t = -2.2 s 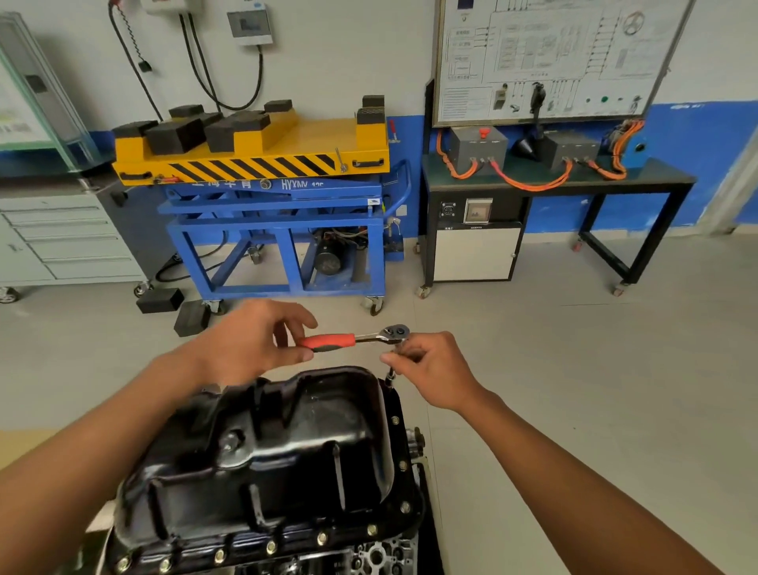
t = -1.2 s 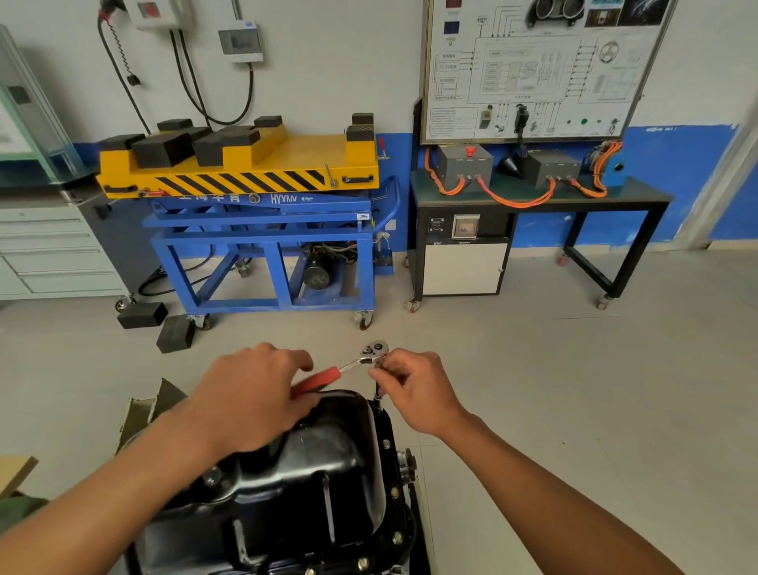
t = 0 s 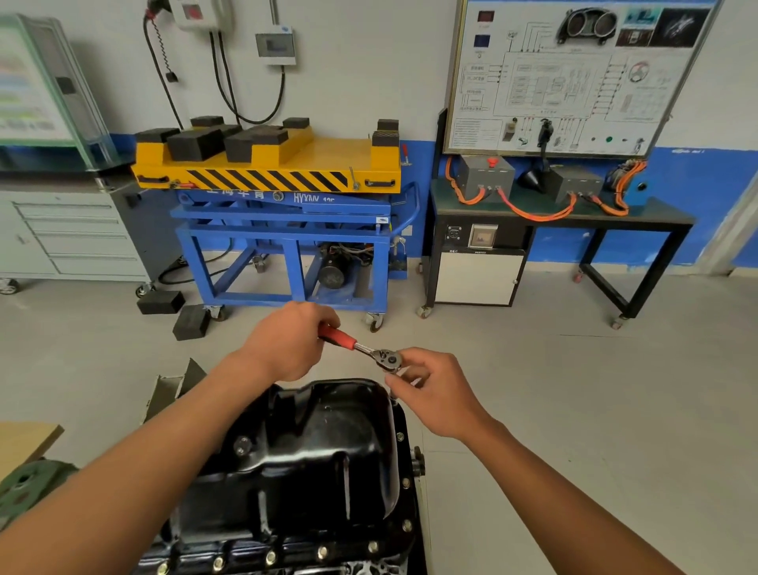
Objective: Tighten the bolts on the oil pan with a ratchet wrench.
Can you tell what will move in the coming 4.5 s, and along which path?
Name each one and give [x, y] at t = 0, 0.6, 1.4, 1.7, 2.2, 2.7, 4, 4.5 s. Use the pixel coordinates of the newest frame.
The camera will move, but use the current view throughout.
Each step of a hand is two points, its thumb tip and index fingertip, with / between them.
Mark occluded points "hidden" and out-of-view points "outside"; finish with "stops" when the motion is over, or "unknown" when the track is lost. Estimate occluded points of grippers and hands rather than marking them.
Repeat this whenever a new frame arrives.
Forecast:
red-handled ratchet wrench: [359, 347] [390, 329] [417, 380] [411, 346] [399, 328] [427, 380] [391, 327] [406, 339]
left hand: [314, 333]/[337, 321] [385, 346]/[384, 309] [402, 369]/[403, 372] [408, 369]/[411, 368] stops
right hand: [387, 376]/[381, 362] [371, 373]/[381, 327] [391, 355]/[429, 357] [419, 349]/[414, 342] [421, 349]/[406, 354] [395, 350]/[417, 351] [417, 354]/[400, 350] [403, 351]/[406, 338]

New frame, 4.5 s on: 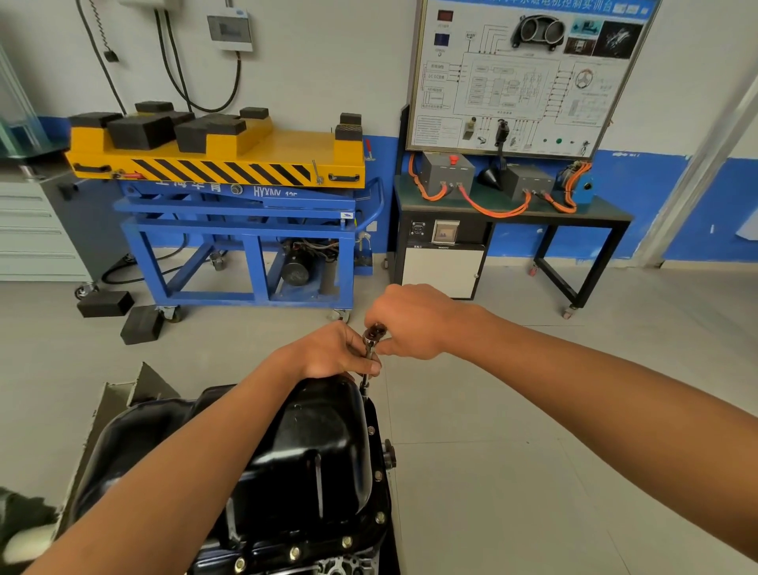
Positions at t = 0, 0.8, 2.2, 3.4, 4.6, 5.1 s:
red-handled ratchet wrench: [375, 333] [380, 370] [372, 335] [385, 335] [419, 433] [378, 384]
left hand: [378, 368]/[379, 367] [374, 365]/[375, 369] [377, 364]/[379, 367] [386, 361]/[384, 369] [376, 391]/[354, 403] [385, 390]/[360, 386]
right hand: [373, 345]/[376, 332] [360, 339]/[380, 330] [381, 335]/[386, 334] [372, 341]/[409, 343] [367, 387]/[399, 394] [394, 376]/[403, 388]

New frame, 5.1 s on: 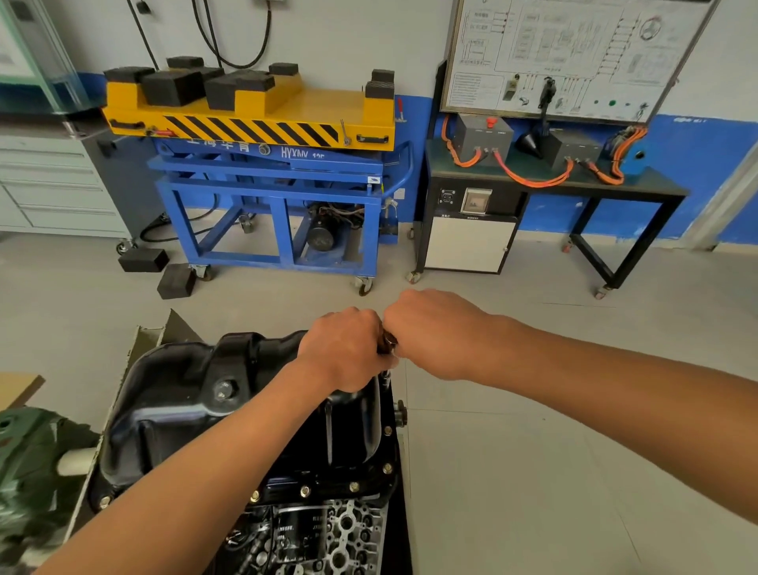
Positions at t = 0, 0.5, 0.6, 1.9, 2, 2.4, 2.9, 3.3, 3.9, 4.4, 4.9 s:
red-handled ratchet wrench: [392, 341] [407, 313] [401, 328] [406, 307] [409, 307] [424, 386] [427, 379] [401, 302] [425, 321] [445, 360] [395, 383]
left hand: [399, 349]/[374, 343] [396, 351]/[370, 350] [396, 348]/[369, 349] [401, 347]/[378, 344] [401, 347]/[378, 351] [389, 344]/[373, 361] [398, 344]/[373, 359] [402, 344]/[376, 357] [399, 340]/[374, 354] [399, 334]/[376, 352] [402, 339]/[373, 339]
right hand: [408, 335]/[416, 345] [403, 343]/[402, 325] [400, 344]/[415, 335] [416, 336]/[406, 337] [410, 345]/[405, 331] [393, 344]/[423, 353] [409, 370]/[420, 349] [423, 316]/[393, 324] [435, 330]/[423, 315] [448, 390]/[449, 353] [371, 431]/[392, 370]

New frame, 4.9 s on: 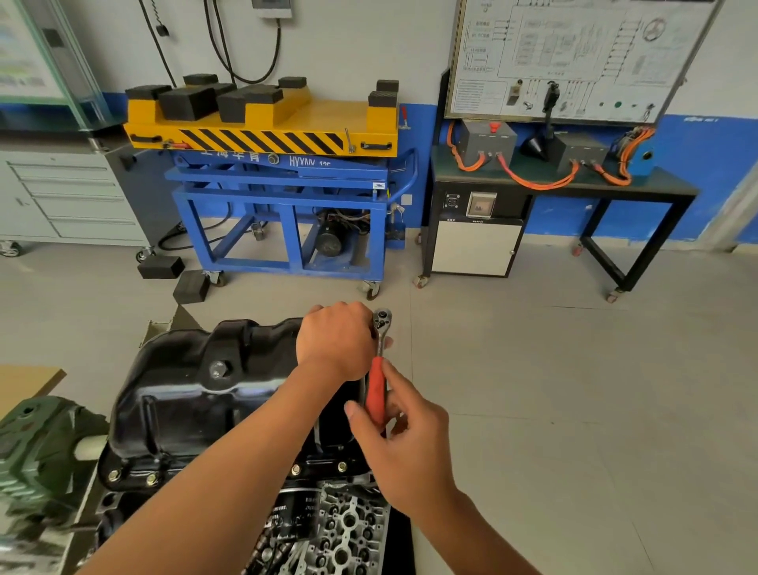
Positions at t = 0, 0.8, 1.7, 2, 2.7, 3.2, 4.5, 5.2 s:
red-handled ratchet wrench: [378, 365] [411, 302] [404, 360] [369, 369] [424, 317] [415, 303] [410, 305] [412, 357]
left hand: [388, 327]/[361, 327] [388, 332]/[362, 338] [384, 325]/[360, 341] [361, 324]/[360, 337] [388, 330]/[362, 339] [386, 328]/[365, 342] [390, 331]/[362, 339] [388, 325]/[363, 343]
right hand: [349, 404]/[370, 350] [441, 296]/[425, 278] [394, 387]/[429, 407] [336, 392]/[381, 408] [441, 329]/[452, 310] [423, 313]/[432, 306] [426, 293]/[429, 293] [396, 356]/[441, 356]

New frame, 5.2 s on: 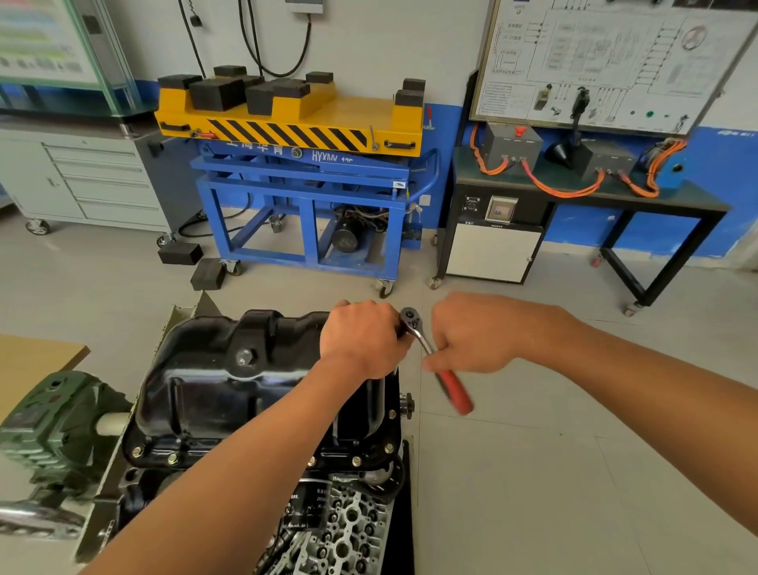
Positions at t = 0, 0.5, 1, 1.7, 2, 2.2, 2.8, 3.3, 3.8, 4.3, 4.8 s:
red-handled ratchet wrench: [434, 358] [404, 368] [449, 332] [438, 327] [391, 374] [395, 372] [437, 314] [428, 301] [409, 376] [418, 374] [430, 309]
left hand: [410, 325]/[384, 340] [391, 327]/[383, 336] [411, 331]/[384, 338] [410, 326]/[384, 340] [386, 329]/[382, 333] [386, 328]/[383, 335] [410, 332]/[385, 335] [405, 329]/[382, 339] [389, 332]/[381, 336] [403, 332]/[386, 334] [409, 333]/[384, 336]
right hand: [419, 356]/[465, 359] [385, 372]/[422, 391] [459, 339]/[466, 334] [433, 334]/[472, 337] [380, 371]/[418, 377] [378, 368]/[415, 377] [457, 298]/[455, 304] [434, 318]/[439, 301] [390, 373]/[431, 367] [402, 388]/[438, 375] [451, 287]/[444, 289]

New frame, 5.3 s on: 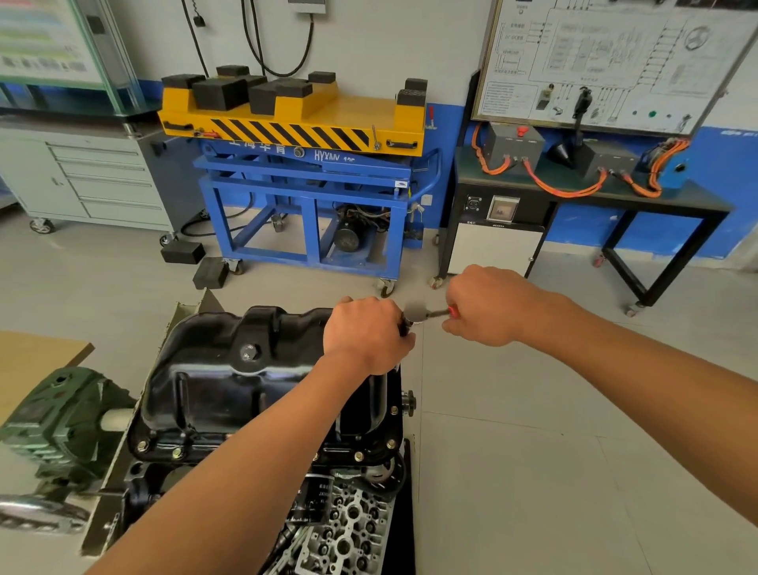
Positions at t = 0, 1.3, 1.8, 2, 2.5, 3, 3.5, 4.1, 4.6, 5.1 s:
red-handled ratchet wrench: [447, 313] [423, 294] [443, 320] [421, 365] [421, 369] [452, 332] [421, 293] [394, 377] [442, 360] [419, 291]
left hand: [411, 326]/[386, 335] [413, 329]/[386, 332] [412, 324]/[386, 336] [404, 325]/[385, 338] [406, 329]/[386, 336] [414, 329]/[388, 335] [413, 329]/[388, 336] [388, 331]/[388, 337] [413, 330]/[388, 334] [412, 328]/[387, 331]
right hand: [443, 321]/[465, 319] [448, 282]/[436, 283] [436, 326]/[472, 322] [403, 362]/[449, 366] [404, 377]/[440, 386] [461, 344]/[466, 338] [431, 308]/[420, 286] [372, 378]/[420, 375] [432, 381]/[454, 369] [442, 281]/[424, 281]

